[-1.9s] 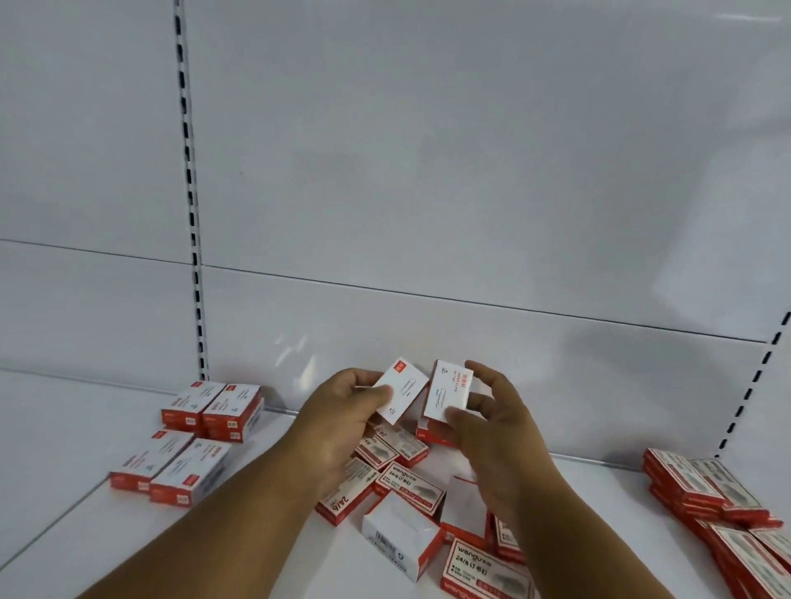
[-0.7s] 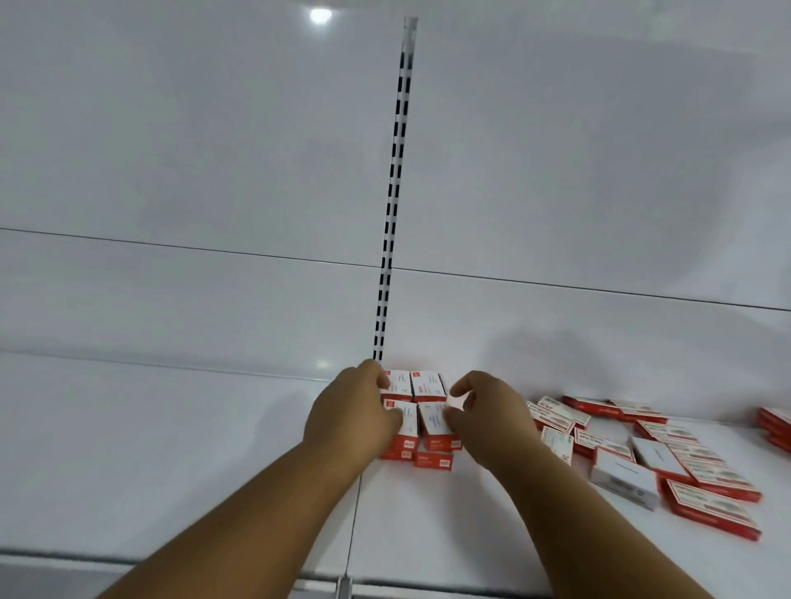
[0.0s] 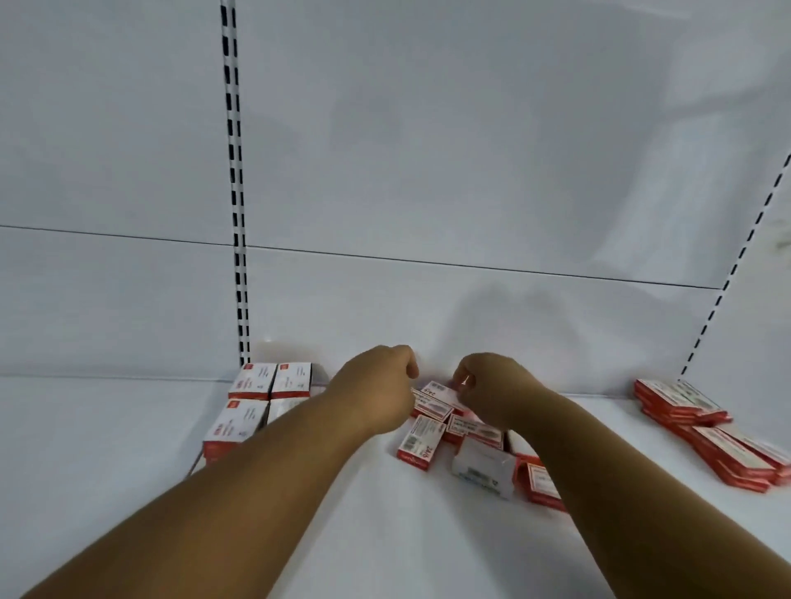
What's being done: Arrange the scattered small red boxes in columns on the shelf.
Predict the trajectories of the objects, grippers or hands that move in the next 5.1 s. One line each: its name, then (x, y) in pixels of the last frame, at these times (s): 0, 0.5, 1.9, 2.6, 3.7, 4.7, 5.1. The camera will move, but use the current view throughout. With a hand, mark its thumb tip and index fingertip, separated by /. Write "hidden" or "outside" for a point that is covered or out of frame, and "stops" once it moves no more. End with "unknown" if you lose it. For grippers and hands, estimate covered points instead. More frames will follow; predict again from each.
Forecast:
white and red paper clip box: (484, 466) (484, 466) (484, 466) (484, 466) (493, 469) (443, 384) (446, 373)
white and red paper clip box: (522, 446) (522, 446) (522, 446) (522, 446) (518, 436) (524, 392) (511, 376)
small red staple box: (430, 405) (426, 402) (595, 365) (724, 437) (731, 440) stops
small red staple box: (445, 395) (444, 386) (696, 384) (760, 441) (769, 442) stops
left hand: (399, 383)/(417, 372) (434, 404)/(442, 383) (585, 389)/(591, 352) (722, 424)/(705, 432) (490, 481)/(504, 435) (455, 408)/(447, 355) (434, 381)/(425, 349)
right hand: (459, 389)/(455, 385) (454, 401)/(456, 396) (695, 383)/(700, 349) (750, 419)/(744, 400) (506, 452)/(503, 407) (524, 378)/(499, 391) (501, 387)/(518, 347)

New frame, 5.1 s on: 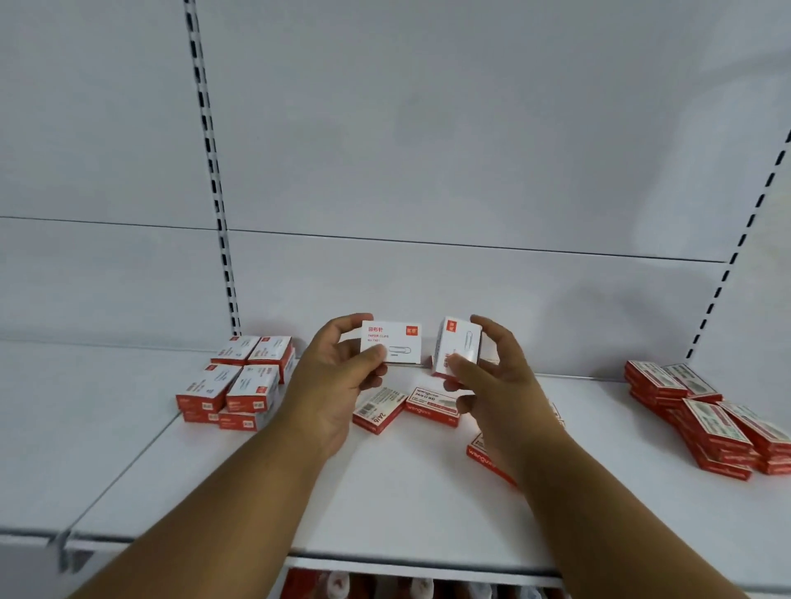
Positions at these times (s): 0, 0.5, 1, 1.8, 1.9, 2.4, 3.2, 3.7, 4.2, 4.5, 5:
white and red paper clip box: (392, 342) (230, 327) (233, 340) stops
white and red paper clip box: (457, 347) (287, 320) (272, 344) (266, 340) stops
small red staple box: (434, 405) (434, 405) (434, 405) (434, 405) (434, 405) (447, 400) (636, 377) (677, 355) (649, 364) stops
small red staple box: (491, 459) (491, 459) (491, 459) (491, 459) (491, 459) (521, 427) (746, 409) (721, 352) (681, 370) stops
left hand: (380, 350)/(373, 320) (221, 310)/(242, 290) (236, 322)/(224, 317) (352, 387)/(363, 366) (390, 402)/(408, 376) (446, 409)/(447, 376) (631, 384)/(648, 373) (675, 361)/(691, 359) (659, 352)/(647, 357) (644, 346)/(636, 350) (498, 372)/(506, 374)
right hand: (445, 357)/(466, 319) (289, 309)/(295, 294) (267, 331)/(291, 316) (409, 375)/(418, 351) (462, 418)/(476, 397) (530, 442)/(545, 427) (743, 406)/(789, 420) (724, 348)/(737, 356) (671, 350)/(694, 357) (662, 334)/(684, 342) (543, 394)/(548, 383)

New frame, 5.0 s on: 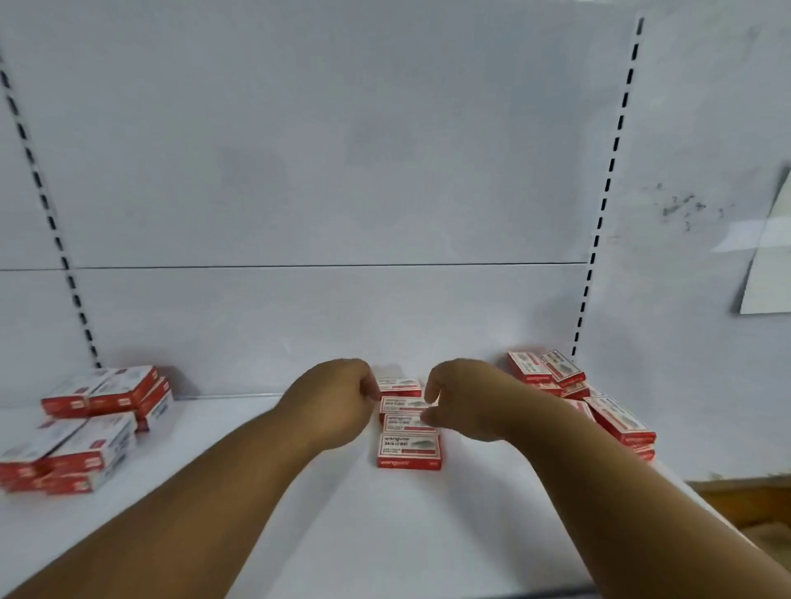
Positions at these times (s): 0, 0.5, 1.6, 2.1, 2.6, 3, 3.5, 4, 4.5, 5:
small red staple box: (409, 450) (405, 453) (416, 377) (572, 393) (587, 412) stops
small red staple box: (407, 422) (416, 423) (462, 359) (624, 388) (622, 409) stops
small red staple box: (248, 448) (248, 448) (248, 448) (248, 448) (248, 448) (248, 448) (277, 440) (308, 431) (424, 389) (473, 397)
small red staple box: (403, 404) (403, 404) (403, 404) (403, 404) (403, 404) (399, 406) (395, 409) (398, 419) (465, 357) hidden
left hand: (372, 393)/(378, 394) (390, 456)/(391, 419) (411, 389)/(404, 370) (572, 395)/(570, 386) (589, 398)/(565, 374) (528, 411)/(511, 393) (293, 422)/(279, 408) (312, 437)/(317, 419) (415, 385)/(415, 369) (464, 404)/(463, 399)
right hand: (417, 411)/(426, 398) (405, 439)/(423, 415) (459, 372)/(468, 355) (631, 394)/(642, 382) (622, 398)/(629, 385) (536, 377)/(535, 364) (410, 409)/(401, 397) (414, 425)/(414, 418) (473, 373)/(475, 360) (500, 377)/(501, 371)

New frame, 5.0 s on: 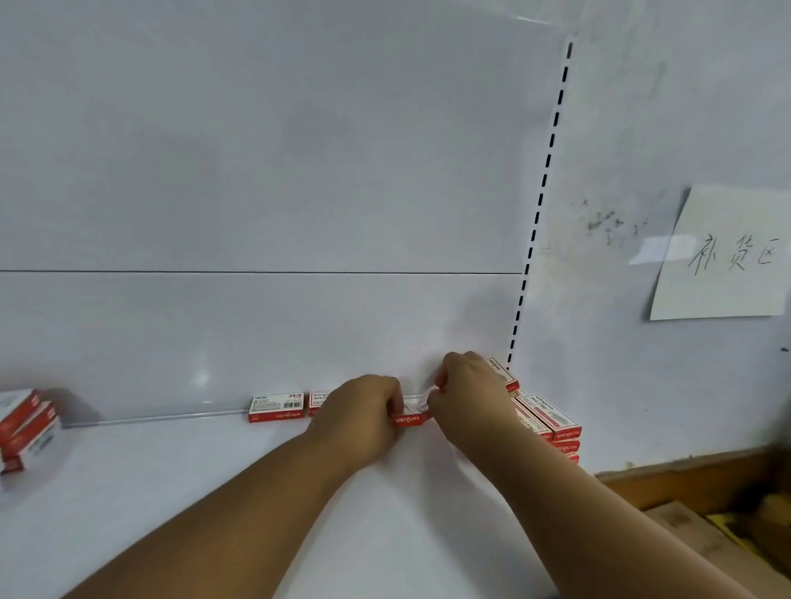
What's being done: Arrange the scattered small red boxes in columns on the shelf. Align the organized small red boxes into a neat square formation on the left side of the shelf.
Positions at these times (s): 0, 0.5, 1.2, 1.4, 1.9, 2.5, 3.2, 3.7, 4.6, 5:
small red staple box: (410, 413) (385, 412) (377, 413) (377, 413) (377, 413) (377, 413) hidden hidden hidden hidden
small red staple box: (277, 406) (277, 406) (288, 414) (291, 416) (265, 358) (347, 390) (399, 408) (397, 406) stops
small red staple box: (319, 400) (319, 404) (319, 410) (332, 401) (330, 356) (394, 366) (416, 398) stops
left hand: (402, 417)/(401, 412) (368, 401)/(380, 388) (280, 414)/(281, 394) (295, 416)/(277, 402) (230, 352)/(260, 345) (332, 394)/(334, 362) (395, 394)/(389, 384) (321, 385)/(317, 361) outside outside
right hand: (439, 388)/(440, 382) (405, 396)/(401, 387) (338, 413)/(334, 404) (328, 419)/(333, 376) (316, 374)/(327, 340) (405, 364)/(412, 356) (433, 398)/(426, 384) (346, 356)/(343, 347) outside outside

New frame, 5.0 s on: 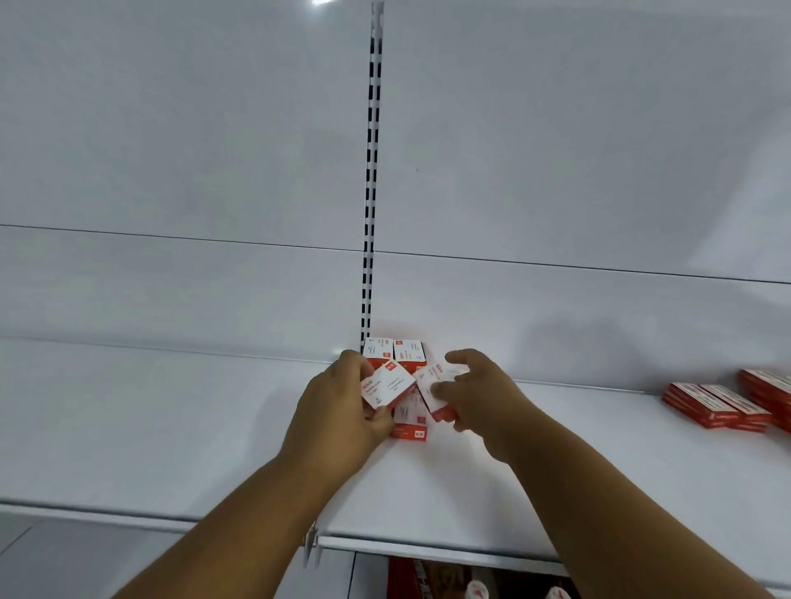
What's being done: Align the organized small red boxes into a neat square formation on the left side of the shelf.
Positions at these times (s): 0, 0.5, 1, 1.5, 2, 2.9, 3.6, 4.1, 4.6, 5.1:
white and red paper clip box: (387, 384) (464, 411) (482, 472) (489, 479) (488, 485) stops
white and red paper clip box: (438, 389) (524, 404) (536, 468) (555, 489) (558, 491) hidden hidden (559, 494) stops
white and red paper clip box: (380, 414) (380, 414) (380, 414) (380, 414) (380, 414) (376, 406) (374, 411) (413, 397) (482, 424) (490, 450)
white and red paper clip box: (410, 420) (410, 420) (410, 420) (410, 420) (410, 420) (408, 414) (413, 416) (468, 394) (548, 424) (550, 451)
left hand: (401, 410)/(376, 374) (447, 428)/(461, 392) (475, 471)/(486, 445) (495, 494)/(499, 458) (501, 501)/(506, 467) (385, 420)/(379, 384) (380, 427)/(372, 395) (395, 416)/(423, 372) (479, 437)/(499, 411) (522, 472)/(514, 435)
right hand: (432, 386)/(440, 359) (525, 409)/(523, 370) (547, 446)/(521, 431) (553, 498)/(543, 453) (561, 506)/(548, 461) (408, 421)/(410, 402) (405, 431)/(412, 390) (473, 417)/(456, 368) (560, 445)/(556, 415) (547, 473)/(546, 448)

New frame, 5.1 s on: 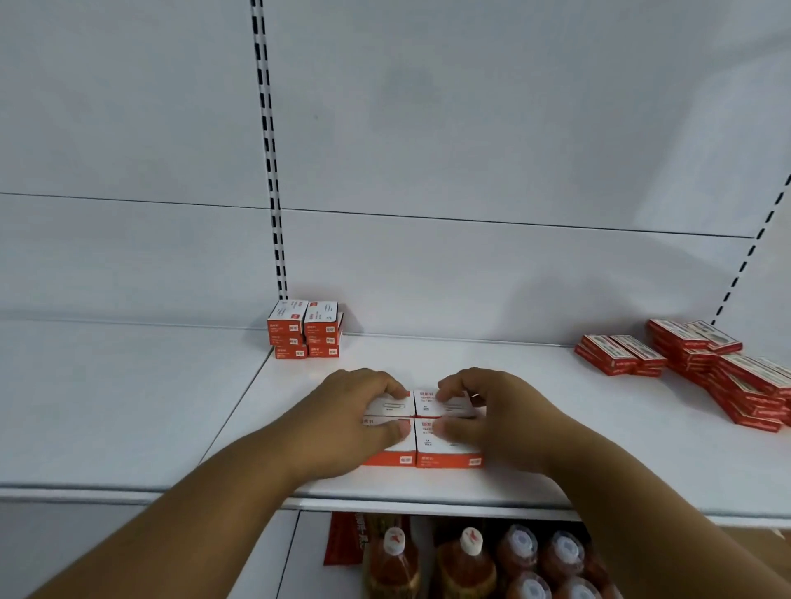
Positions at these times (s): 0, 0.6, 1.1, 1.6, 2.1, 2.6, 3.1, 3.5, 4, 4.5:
white and red paper clip box: (287, 315) (287, 315) (287, 315) (287, 315) (286, 313) (267, 286) (316, 324) (375, 368) (386, 377) (383, 375)
white and red paper clip box: (321, 316) (321, 316) (321, 316) (321, 316) (318, 311) (324, 283) (435, 324) (438, 370) (425, 376) (431, 377)
left hand: (410, 423)/(409, 389) (426, 439)/(409, 379) (416, 419)/(404, 368) (275, 341)/(287, 335) (273, 310)/(260, 345) (252, 299)/(258, 296) (291, 323)/(302, 311) (357, 347)/(365, 352) (372, 361)/(378, 363) (339, 321)/(330, 333)
right hand: (434, 423)/(440, 400) (429, 411)/(426, 389) (420, 393)/(419, 378) (306, 342)/(311, 329) (311, 315)/(335, 327) (329, 300)/(333, 288) (435, 308)/(439, 302) (430, 351)/(433, 359) (423, 360)/(429, 370) (411, 340)/(419, 347)

